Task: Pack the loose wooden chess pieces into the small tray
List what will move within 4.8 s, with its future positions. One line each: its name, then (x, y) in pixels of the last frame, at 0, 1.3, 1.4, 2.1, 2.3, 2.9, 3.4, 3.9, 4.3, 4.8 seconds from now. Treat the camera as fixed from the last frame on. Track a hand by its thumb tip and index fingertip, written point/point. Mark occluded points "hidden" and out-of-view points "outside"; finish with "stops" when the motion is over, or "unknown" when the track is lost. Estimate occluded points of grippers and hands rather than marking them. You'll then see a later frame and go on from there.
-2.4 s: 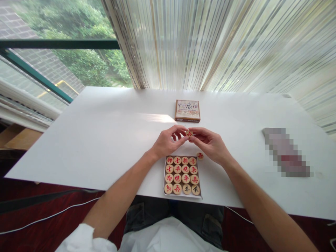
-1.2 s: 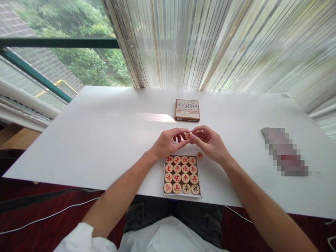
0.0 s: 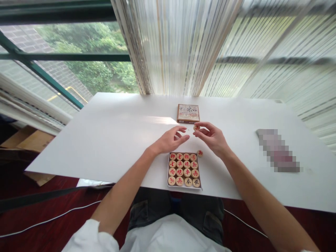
round wooden chess piece with red character: (196, 127) (203, 163) (203, 164) (202, 167) (200, 167) (188, 174) stops
round wooden chess piece with red character: (200, 153) (200, 153) (200, 153) (200, 153) (200, 153) (200, 153) (200, 153) (201, 152) (205, 154) (187, 164)
small square tray of chess pieces: (184, 170) (184, 163) stops
left hand: (189, 137)/(188, 130) (178, 178)/(181, 149) (178, 178)/(181, 149) (181, 178)/(181, 150) (181, 179)/(181, 151) (181, 179)/(181, 151) (182, 179)/(181, 151) (181, 174)/(180, 151) (177, 165)/(175, 150) (188, 169)/(185, 161)
right hand: (195, 132)/(195, 125) (204, 167)/(205, 162) (203, 167)/(205, 163) (202, 171)/(205, 167) (202, 171)/(204, 168) (191, 172)/(192, 174) (192, 173)/(191, 175) (201, 157)/(199, 147) (205, 158)/(203, 150) (193, 175)/(190, 169)

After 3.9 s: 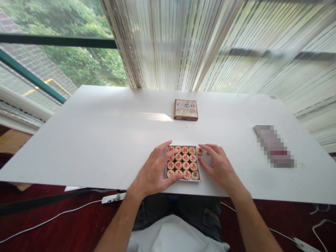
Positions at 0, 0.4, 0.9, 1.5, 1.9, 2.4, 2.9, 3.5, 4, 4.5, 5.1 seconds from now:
round wooden chess piece with red character: (200, 150) (205, 152) (187, 166) (165, 147) (171, 151) (192, 161) (193, 165) (204, 161) (206, 162) (208, 162) (205, 161)
left hand: (180, 175)/(178, 150) (175, 167)/(173, 150) (188, 171)/(184, 161) (165, 150)/(164, 144) (172, 157)/(169, 147) (189, 169)/(190, 158) (188, 175)/(190, 161) (192, 179)/(194, 169) (190, 177)/(196, 167) stops
right hand: (200, 156)/(198, 145) (205, 157)/(203, 149) (194, 177)/(191, 172) (208, 158)/(207, 153) (208, 156)/(207, 152) (199, 166)/(196, 159) (197, 171)/(195, 161) (203, 166)/(206, 159) (207, 165)/(209, 164) (206, 164)/(210, 161) (208, 162)/(206, 159)

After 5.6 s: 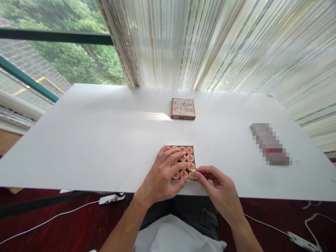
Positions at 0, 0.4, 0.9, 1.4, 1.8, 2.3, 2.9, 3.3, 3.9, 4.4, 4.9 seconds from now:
left hand: (186, 176)/(191, 167) (169, 158)/(175, 149) (168, 163)/(176, 152) (163, 179)/(166, 167) (163, 182)/(165, 176) (165, 181)/(168, 177) (172, 182)/(180, 177) (174, 181)/(180, 175) (175, 179)/(178, 166) (178, 177)/(179, 157) (171, 175)/(171, 156)
right hand: (196, 174)/(195, 173) (192, 175)/(192, 176) (191, 176)/(190, 176) (192, 175)/(192, 174) (197, 180)/(195, 175) (196, 182)/(193, 176) (193, 184)/(187, 175) (191, 185)/(184, 175) (188, 179)/(184, 167) (185, 171)/(182, 155) (188, 171)/(186, 154)

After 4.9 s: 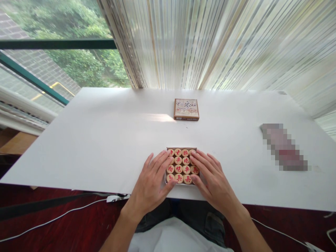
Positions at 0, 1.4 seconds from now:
right hand: (192, 174)/(189, 157) (191, 185)/(190, 164)

